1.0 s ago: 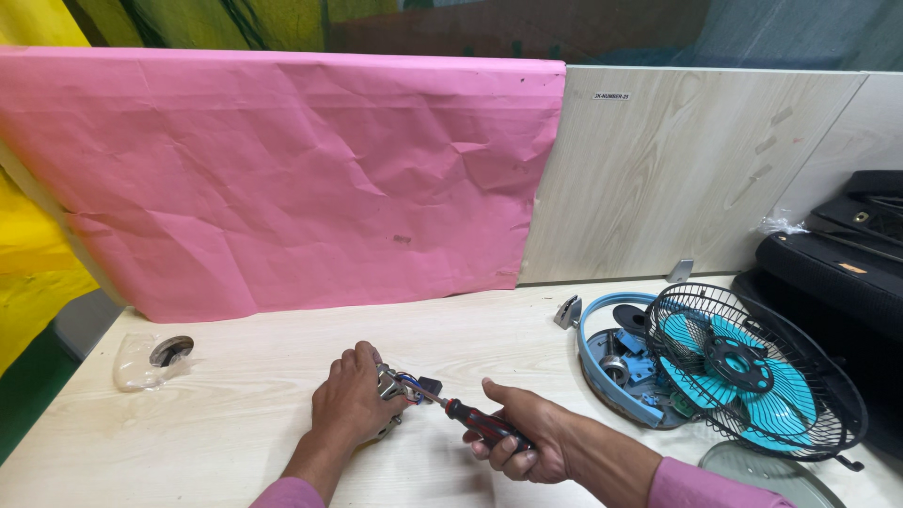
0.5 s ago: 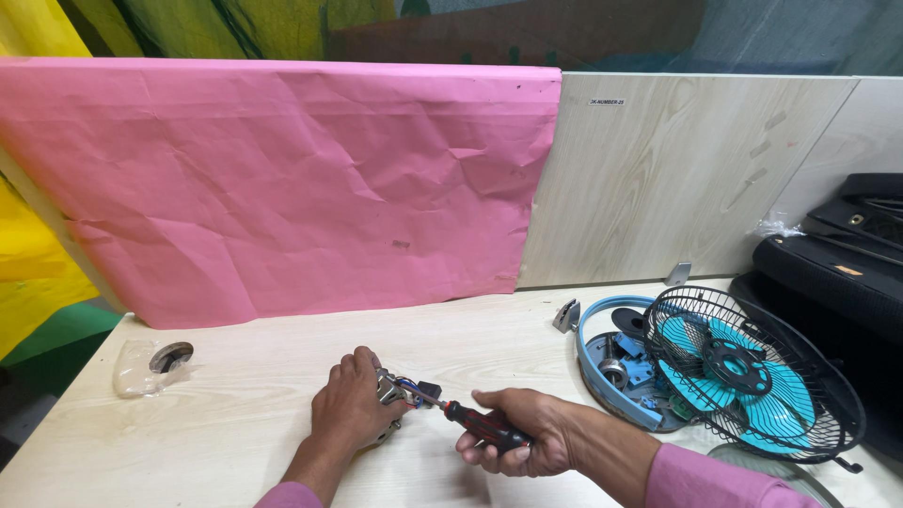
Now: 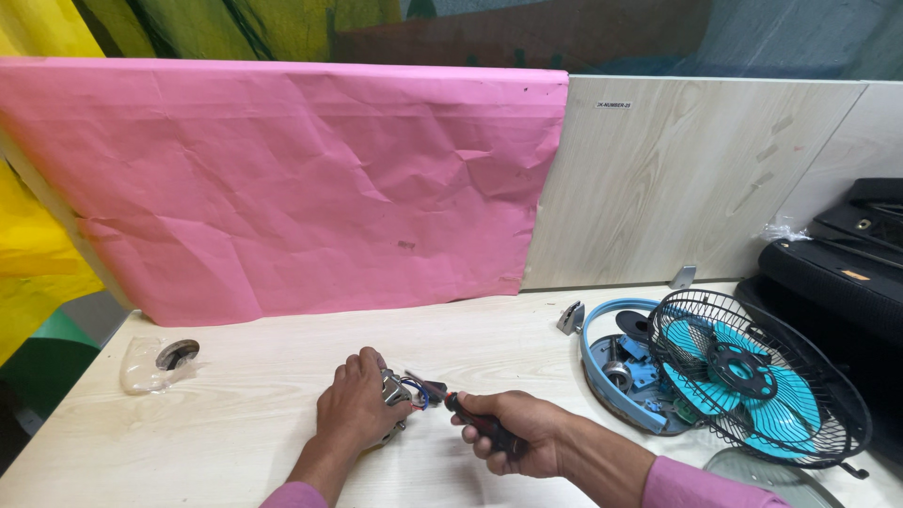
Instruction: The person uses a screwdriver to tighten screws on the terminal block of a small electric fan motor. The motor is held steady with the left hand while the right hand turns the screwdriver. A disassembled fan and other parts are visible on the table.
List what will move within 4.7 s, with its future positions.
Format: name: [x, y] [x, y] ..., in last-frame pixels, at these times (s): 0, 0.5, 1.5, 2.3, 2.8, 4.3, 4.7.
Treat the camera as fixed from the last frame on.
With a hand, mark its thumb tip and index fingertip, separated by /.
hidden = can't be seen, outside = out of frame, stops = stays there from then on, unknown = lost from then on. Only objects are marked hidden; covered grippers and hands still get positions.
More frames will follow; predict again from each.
screwdriver with dark red and black handle: [461, 408] [455, 434] [448, 434] [454, 440] [452, 440] [449, 425] [453, 433]
small metal fan motor with wires: [394, 394] [397, 395] [395, 396] [395, 396] [394, 395] [364, 437] [365, 444]
left hand: [414, 415]/[380, 371] [418, 416]/[383, 370] [417, 420]/[381, 374] [416, 417]/[380, 371] [417, 416]/[380, 371] [391, 451]/[339, 419] [393, 456]/[340, 425]
right hand: [462, 396]/[462, 423] [467, 416]/[461, 466] [448, 431]/[459, 470] [451, 444]/[461, 468] [459, 431]/[462, 483] [451, 392]/[471, 445] [452, 399]/[469, 454]

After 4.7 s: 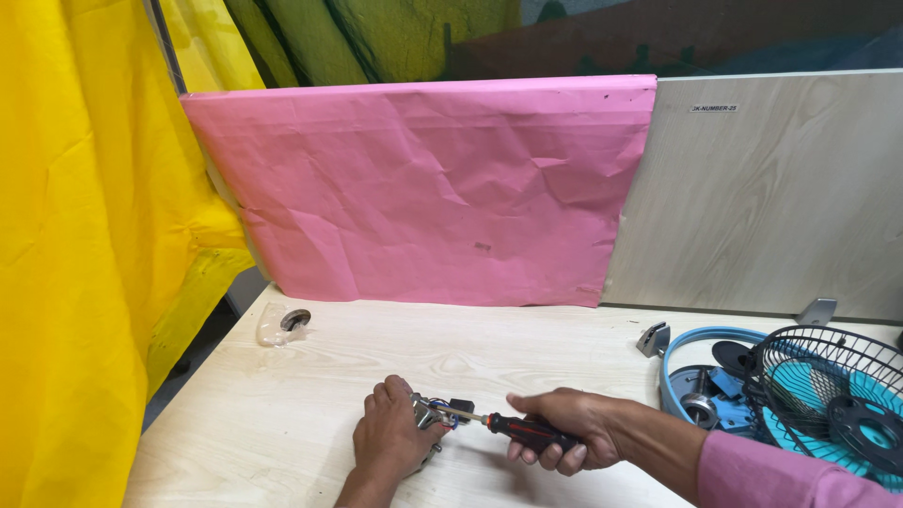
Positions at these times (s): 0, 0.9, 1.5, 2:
screwdriver with dark red and black handle: [501, 423] [484, 440] stops
right hand: [504, 392]/[513, 446] [478, 428]/[491, 457] [481, 429]/[496, 464] [473, 458]/[498, 461]

